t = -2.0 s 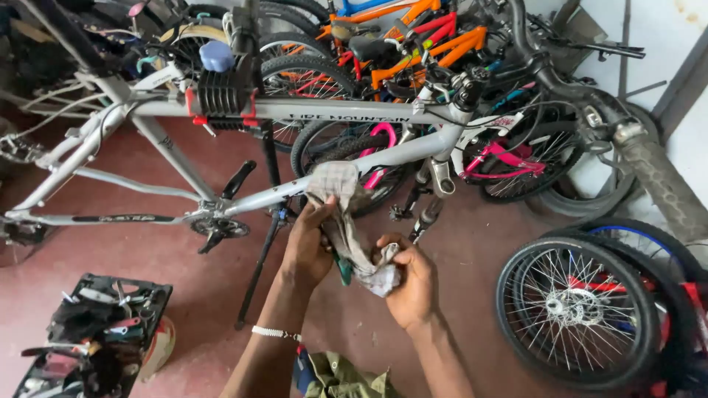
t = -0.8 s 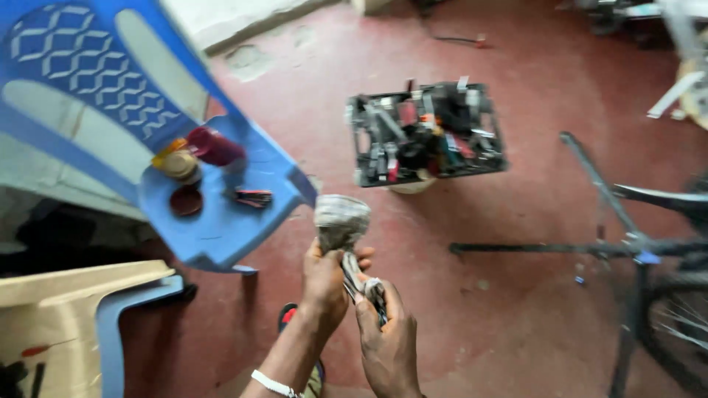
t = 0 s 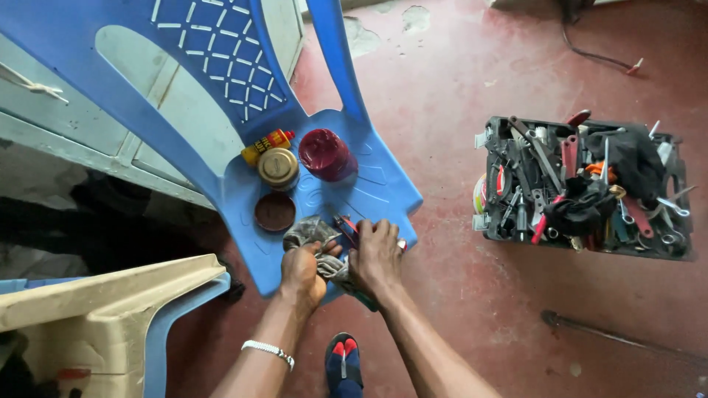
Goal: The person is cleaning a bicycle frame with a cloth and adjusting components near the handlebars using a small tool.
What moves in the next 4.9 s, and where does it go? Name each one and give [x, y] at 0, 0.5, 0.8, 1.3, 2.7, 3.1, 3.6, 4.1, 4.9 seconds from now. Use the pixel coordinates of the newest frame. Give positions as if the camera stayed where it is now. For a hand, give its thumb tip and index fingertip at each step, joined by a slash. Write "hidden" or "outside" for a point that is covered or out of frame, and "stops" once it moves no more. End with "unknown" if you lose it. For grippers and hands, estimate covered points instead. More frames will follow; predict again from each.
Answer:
dirty grey checked cloth: [321, 250] [414, 286] outside hidden hidden hidden hidden hidden hidden
teal T-handle hex wrench: [366, 301] [445, 361] outside hidden hidden hidden hidden hidden hidden
red hex key set: [347, 230] [438, 291] outside hidden hidden hidden hidden hidden hidden
left hand: [321, 239]/[325, 241] [432, 259]/[428, 259] outside unknown
right hand: [353, 255]/[361, 232] [437, 282]/[431, 274] outside unknown

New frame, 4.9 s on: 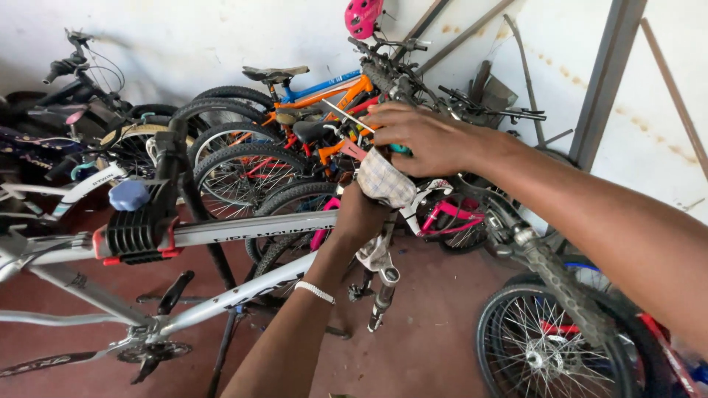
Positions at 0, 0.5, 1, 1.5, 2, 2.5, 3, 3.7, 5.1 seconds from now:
dirty grey checked cloth: [383, 197] [387, 195] [386, 193] [353, 243] [353, 279] [388, 309] [389, 305] [388, 309] [380, 317]
teal T-handle hex wrench: [376, 135] [370, 117] [367, 130] [515, 69] [568, 272] [575, 296] [586, 285] [586, 291] [575, 322]
red hex key set: [353, 150] [354, 152] [354, 150] [325, 217] [380, 295] [378, 277] [375, 269] hidden hidden
black bicycle handlebar with fork: [442, 164] [455, 152] [452, 163] [471, 170] [452, 172] [450, 173] [445, 166] stops
left hand: [402, 192]/[384, 182] [400, 202]/[392, 195] [392, 198]/[389, 198] [380, 228]/[364, 221] [378, 262]/[378, 263] [356, 231]/[398, 250] [386, 236]/[390, 241] [385, 236]/[391, 241] [368, 254]/[375, 266]
right hand: [396, 154]/[385, 154] [365, 154]/[397, 158] [362, 134]/[397, 150] [473, 86]/[505, 63] [550, 262]/[544, 239] [529, 286]/[536, 271] [536, 276]/[541, 259] [537, 279]/[542, 261] [634, 298]/[550, 284]

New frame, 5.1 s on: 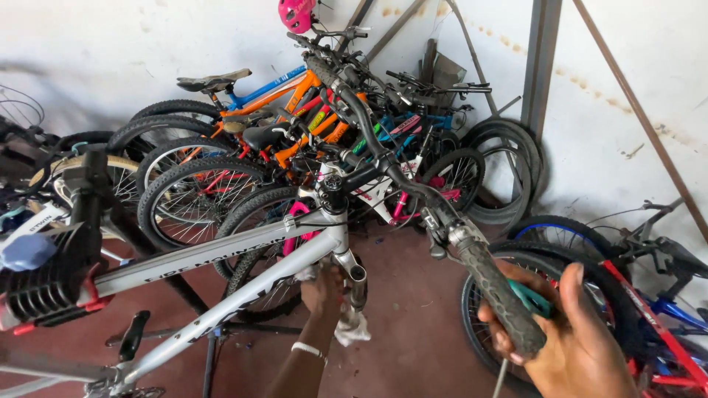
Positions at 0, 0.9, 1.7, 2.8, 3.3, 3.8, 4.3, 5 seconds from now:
dirty grey checked cloth: [350, 323] [276, 291] [351, 296] [314, 238] [308, 236] [297, 216] [306, 235] [322, 237]
teal T-handle hex wrench: [527, 303] [304, 273] [244, 267] [193, 216] [202, 229] [206, 232] [193, 218] [199, 223]
red hex key set: hidden hidden [191, 296] [124, 198] [127, 194] [131, 190] stops
left hand: [327, 260]/[337, 272] [300, 266]/[342, 288] [252, 248]/[278, 277] [165, 170]/[197, 197] [175, 170]/[201, 198] [179, 171]/[203, 197] [178, 173]/[201, 197] [186, 172]/[202, 199]
right hand: [577, 270]/[500, 266] [313, 306]/[316, 287] [410, 256]/[407, 245] [325, 222]/[335, 206] [319, 216]/[339, 200] [314, 202]/[340, 194] [316, 225]/[332, 206] [335, 242]/[345, 209]

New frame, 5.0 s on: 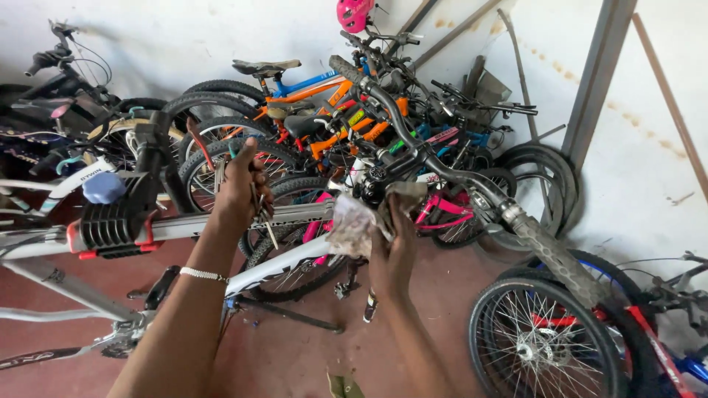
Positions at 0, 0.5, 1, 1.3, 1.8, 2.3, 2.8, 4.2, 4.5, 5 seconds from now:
dirty grey checked cloth: [363, 221] [386, 225] [380, 266] [384, 224] [418, 215] [396, 213] [436, 203] [383, 217] [457, 141] [414, 195]
teal T-handle hex wrench: [252, 188] [253, 183] [253, 184] [252, 172] [249, 156] [250, 153] [229, 151] [360, 181] stops
red hex key set: [202, 148] [208, 145] [211, 144] [220, 151] [233, 148] [236, 149] [230, 169] [361, 228] stops
left hand: [250, 140]/[259, 167] [252, 141]/[261, 167] [262, 145]/[261, 168] [264, 147]/[264, 170] [271, 147]/[270, 178] [270, 157]/[272, 176] [262, 147]/[262, 165] [392, 188]/[378, 196] [399, 186]/[384, 197] [392, 187]/[381, 195]
right hand: [374, 228]/[389, 198] [392, 206]/[396, 191] [401, 265]/[401, 248] [367, 229]/[382, 195] [433, 221]/[422, 217] [396, 210]/[390, 215] [465, 213]/[456, 218] [394, 226]/[392, 233] [446, 145]/[422, 159] [396, 210]/[416, 203]

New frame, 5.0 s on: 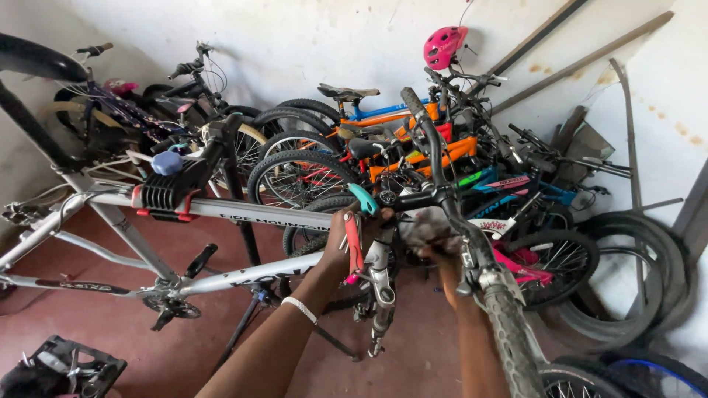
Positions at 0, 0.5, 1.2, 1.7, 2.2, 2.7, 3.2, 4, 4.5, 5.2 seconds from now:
dirty grey checked cloth: [429, 230] [414, 309] [352, 297] [389, 281] [369, 263] [390, 216] [408, 232] [455, 279] [334, 256] [180, 176]
teal T-handle hex wrench: [364, 200] [343, 293] [316, 299] [335, 281] [310, 260] [304, 218] [339, 228] [390, 239] [220, 235] [64, 232]
red hex key set: [354, 245] [329, 338] [267, 329] [296, 312] [284, 295] [286, 251] [314, 264] [350, 275] [198, 276] [46, 286]
left hand: [394, 213]/[384, 219] [356, 287]/[385, 316] [329, 270]/[373, 248] [366, 292]/[357, 314] [343, 264]/[353, 268] [340, 219]/[344, 235] [404, 222]/[389, 238] [424, 270]/[433, 258] [263, 248]/[257, 253] [117, 227]/[122, 223]
right hand: [406, 241]/[431, 238] [416, 324]/[431, 302] [349, 300]/[368, 248] [378, 283]/[373, 267] [380, 284]/[366, 281] [371, 230]/[392, 219] [380, 250]/[394, 243] [451, 284]/[447, 275] [379, 232]/[371, 259] [175, 111]/[167, 121]

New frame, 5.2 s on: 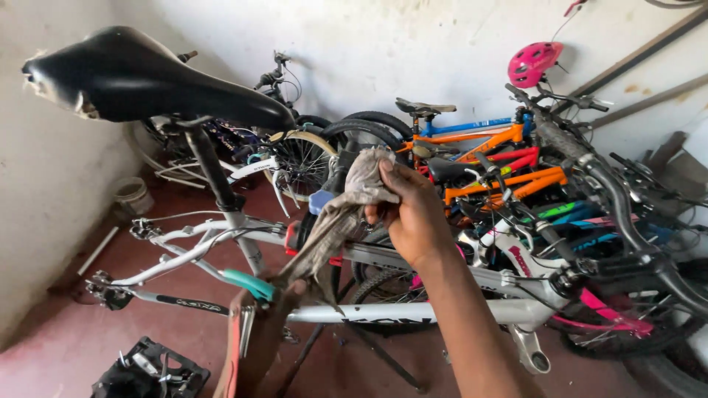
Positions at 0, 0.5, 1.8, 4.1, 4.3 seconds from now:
dirty grey checked cloth: [341, 221] [269, 253] stops
teal T-handle hex wrench: [249, 286] [189, 243] [678, 336] outside outside
red hex key set: [238, 348] [215, 295] [512, 303] outside outside
black bicycle handlebar with fork: [642, 254] [642, 254] [642, 254] [642, 254] [643, 280]
left hand: [300, 284]/[297, 276] [237, 226]/[218, 220] [585, 289]/[575, 304] outside [654, 393]/[651, 392]
right hand: [383, 167]/[371, 176] [349, 183]/[352, 185] [703, 338]/[676, 331] outside outside

